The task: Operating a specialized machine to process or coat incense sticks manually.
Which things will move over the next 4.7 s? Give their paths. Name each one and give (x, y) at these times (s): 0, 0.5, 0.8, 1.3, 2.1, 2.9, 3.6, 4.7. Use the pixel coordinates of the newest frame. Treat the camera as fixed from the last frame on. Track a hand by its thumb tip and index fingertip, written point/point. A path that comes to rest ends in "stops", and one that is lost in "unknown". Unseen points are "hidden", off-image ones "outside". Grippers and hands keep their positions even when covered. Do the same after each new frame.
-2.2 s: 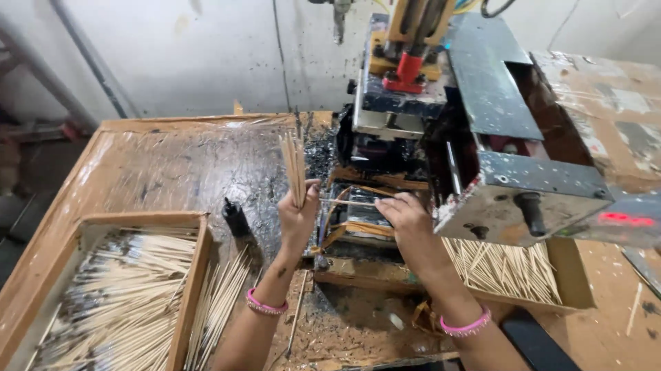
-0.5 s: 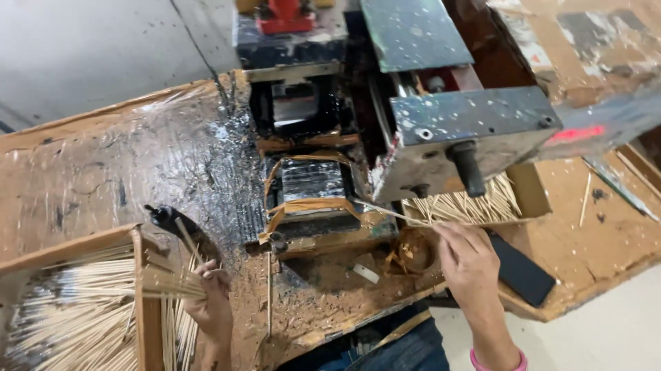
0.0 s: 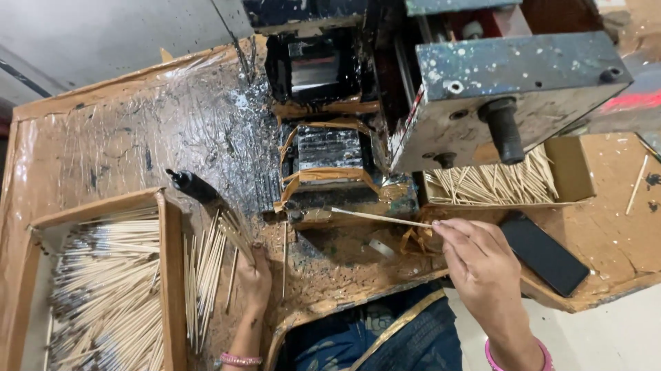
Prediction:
bundle of thin wooden sticks: (238, 239) (233, 236) (232, 233) (274, 229) (226, 128) (248, 151) (257, 157) (219, 274)
thin wooden stick: (384, 218) (381, 255) (376, 255) (370, 259) stops
thin wooden stick: hidden hidden hidden (340, 235) (293, 144) (307, 145) (311, 144) (315, 248)
left hand: (258, 247)/(267, 253) (254, 239)/(257, 232) (252, 238)/(255, 238) (289, 240)/(300, 238) (259, 136)/(271, 128) (259, 152)/(261, 141) (261, 149)/(266, 146) (259, 260)/(263, 255)
right hand: (446, 241)/(439, 222) (460, 286)/(452, 269) (443, 285)/(436, 269) (363, 234)/(356, 229) (376, 173)/(369, 155) (374, 159)/(353, 138) (371, 163)/(350, 136) (385, 233)/(380, 226)

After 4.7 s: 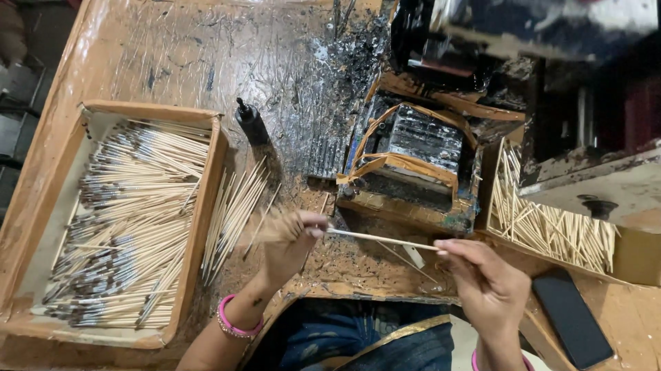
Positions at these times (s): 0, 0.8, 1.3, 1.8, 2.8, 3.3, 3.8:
bundle of thin wooden sticks: (277, 229) (302, 98) (333, 86) (283, 186) (336, 79) (336, 104) (362, 111)
thin wooden stick: hidden (389, 142) (388, 128) (430, 172) hidden hidden hidden
thin wooden stick: hidden hidden hidden hidden (406, 141) (378, 130) (410, 135)
left hand: (320, 230)/(325, 226) (335, 130)/(350, 131) (363, 113)/(377, 109) (298, 187)/(305, 176) (363, 100)/(372, 94) (360, 116)/(367, 113) (361, 120)/(363, 116)
right hand: (461, 253)/(460, 244) (439, 170)/(431, 157) (459, 179)/(464, 158) (482, 207)/(482, 189) (456, 182)/(456, 175) (467, 179)/(466, 161) (466, 162)/(461, 140)

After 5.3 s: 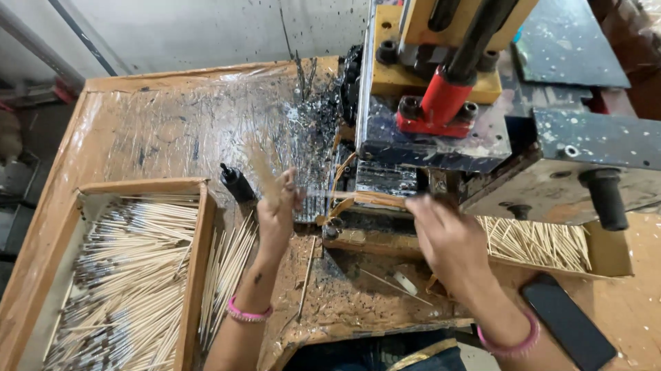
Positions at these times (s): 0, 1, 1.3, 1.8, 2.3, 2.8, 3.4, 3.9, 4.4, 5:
bundle of thin wooden sticks: (265, 173) (303, 134) (303, 136) (292, 148) (346, 237) (286, 131) (304, 130) (264, 229) (346, 233) (297, 131)
thin wooden stick: (356, 196) (357, 318) stops
thin wooden stick: hidden hidden hidden hidden (383, 235) (356, 165) (352, 165) (420, 200) hidden hidden
thin wooden stick: hidden hidden hidden hidden hidden hidden hidden hidden (402, 237) (365, 163)
left hand: (287, 187)/(297, 179) (328, 161)/(328, 172) (328, 162)/(329, 173) (314, 167)/(326, 167) (343, 248)/(350, 246) (315, 161)/(318, 174) (327, 160)/(327, 167) (278, 233)/(279, 221) (343, 244)/(346, 247) (329, 158)/(326, 170)
right hand: (419, 219)/(412, 208) (414, 187)/(404, 169) (419, 198)/(417, 174) (422, 180)/(424, 175) (449, 253)/(457, 233) (403, 187)/(388, 169) (424, 198)/(425, 186) (455, 219)/(457, 206) (430, 241)/(428, 230) (427, 195)/(417, 176)

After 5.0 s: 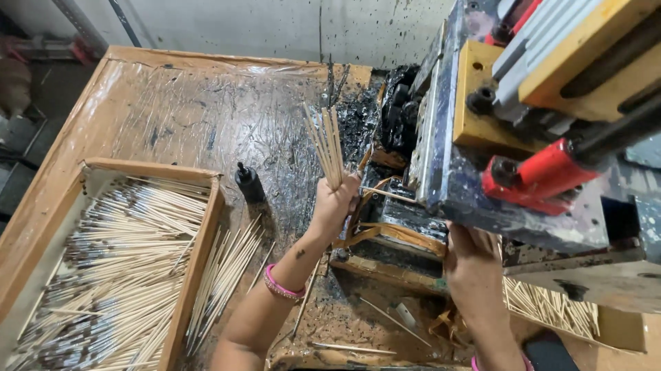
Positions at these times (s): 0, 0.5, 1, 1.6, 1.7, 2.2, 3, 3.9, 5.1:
bundle of thin wooden sticks: (328, 149) (332, 151) (285, 247) (309, 165) (327, 150) (339, 155) (377, 284) (336, 153) (337, 230)
thin wooden stick: hidden hidden hidden (392, 210) (398, 201) (382, 195) hidden hidden hidden
thin wooden stick: hidden hidden hidden hidden hidden hidden (412, 286) (382, 196) hidden
left hand: (356, 183)/(351, 195) (352, 180)/(356, 197) (313, 255)/(309, 267) (336, 191)/(336, 211) (351, 181)/(351, 197) (359, 184)/(360, 195) (365, 290)/(373, 287) (357, 184)/(356, 198) (336, 252)/(334, 268)
right hand: (456, 243)/(448, 221) (459, 226)/(450, 205) (492, 309)/(499, 298) (441, 237)/(426, 228) (447, 230)/(434, 215) (454, 235)/(454, 216) (458, 312)/(462, 293) (451, 245)/(452, 230) (446, 284)/(439, 275)

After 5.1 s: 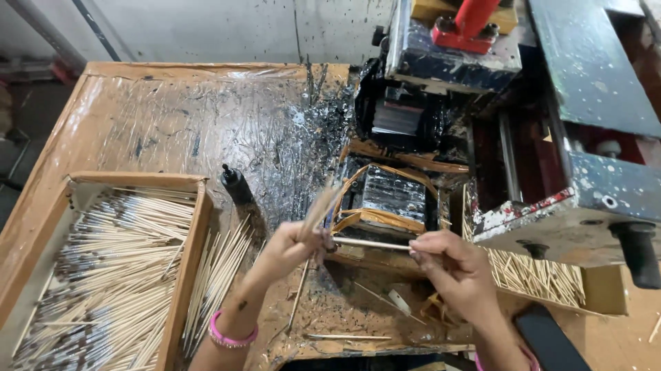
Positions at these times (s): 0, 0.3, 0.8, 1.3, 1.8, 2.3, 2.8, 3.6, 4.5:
bundle of thin wooden sticks: (318, 214) (315, 145) (313, 149) (259, 195) (344, 235) (320, 142) (323, 142) (358, 241) (321, 139)
thin wooden stick: (374, 244) (379, 186) (360, 182) (445, 230) hidden hidden hidden hidden hidden
thin wooden stick: hidden hidden hidden hidden (384, 262) (363, 182) (357, 182) hidden hidden
thin wooden stick: hidden hidden hidden hidden hidden hidden hidden (413, 260) (360, 182)
left hand: (319, 236)/(318, 251) (332, 170)/(334, 187) (335, 170)/(339, 185) (283, 210)/(292, 203) (332, 259)/(340, 266) (337, 173)/(337, 186) (330, 172)/(337, 186) (345, 263)/(352, 272) (332, 171)/(334, 184)
right hand: (423, 255)/(416, 247) (420, 214)/(413, 189) (434, 222)/(428, 211) (481, 268)/(482, 253) (430, 265)/(422, 258) (424, 226)/(423, 210) (425, 197)/(425, 179) (443, 267)/(436, 255) (427, 207)/(423, 193)

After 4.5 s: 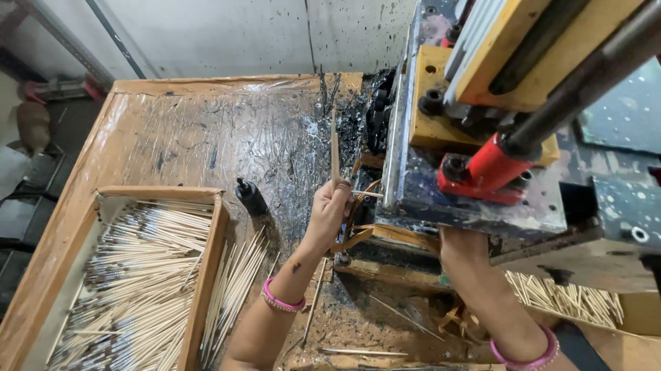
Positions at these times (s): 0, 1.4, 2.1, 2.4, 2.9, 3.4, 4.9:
bundle of thin wooden sticks: (335, 153) (325, 161) (301, 207) (339, 262) (305, 176) (327, 161) (328, 156)
thin wooden stick: hidden (381, 198) (400, 246) hidden hidden hidden hidden
thin wooden stick: hidden hidden hidden (358, 257) (378, 214) (377, 197) hidden
left hand: (345, 184)/(348, 197) (348, 184)/(351, 196) (309, 225)/(316, 214) (334, 277)/(343, 278) (331, 198)/(333, 216) (347, 185)/(348, 195) (346, 188)/(346, 199)
right hand: (443, 220)/(439, 205) (443, 240)/(441, 227) (453, 268)/(453, 246) (486, 310)/(493, 295) (424, 236)/(412, 228) (455, 239)/(446, 223) (446, 229)/(425, 207)

